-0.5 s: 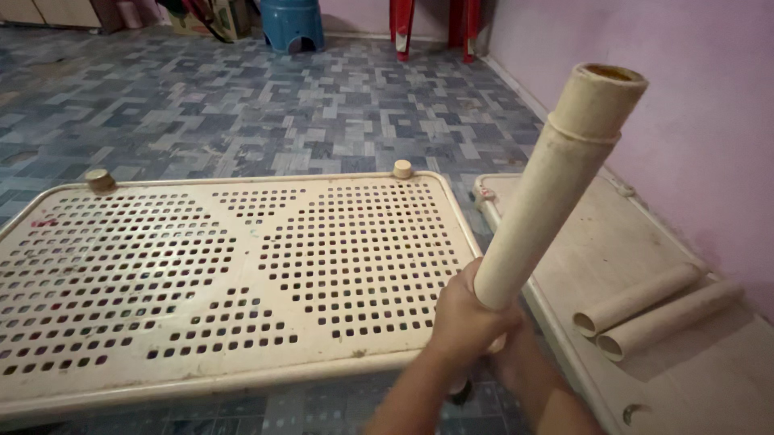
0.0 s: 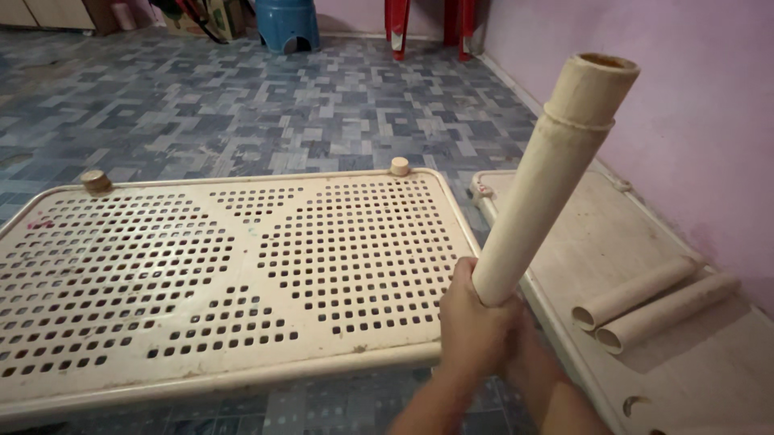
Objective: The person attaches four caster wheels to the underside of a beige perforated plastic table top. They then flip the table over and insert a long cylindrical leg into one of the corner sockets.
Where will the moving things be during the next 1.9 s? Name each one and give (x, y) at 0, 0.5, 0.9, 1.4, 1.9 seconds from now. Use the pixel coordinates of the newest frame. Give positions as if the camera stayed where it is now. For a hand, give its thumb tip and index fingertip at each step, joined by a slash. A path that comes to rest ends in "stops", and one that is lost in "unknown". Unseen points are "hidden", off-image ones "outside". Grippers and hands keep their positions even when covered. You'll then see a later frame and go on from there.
long beige cylindrical table leg: (541, 193) (533, 188) (527, 184) (523, 183) (520, 203)
left hand: (514, 300)/(493, 275) (510, 304)/(495, 276) (511, 303)/(499, 265) (507, 307)/(498, 268) (433, 344)/(410, 303)
right hand: (496, 287)/(471, 287) (495, 291)/(474, 286) (495, 287)/(477, 284) (496, 288)/(482, 284) (474, 324)/(460, 284)

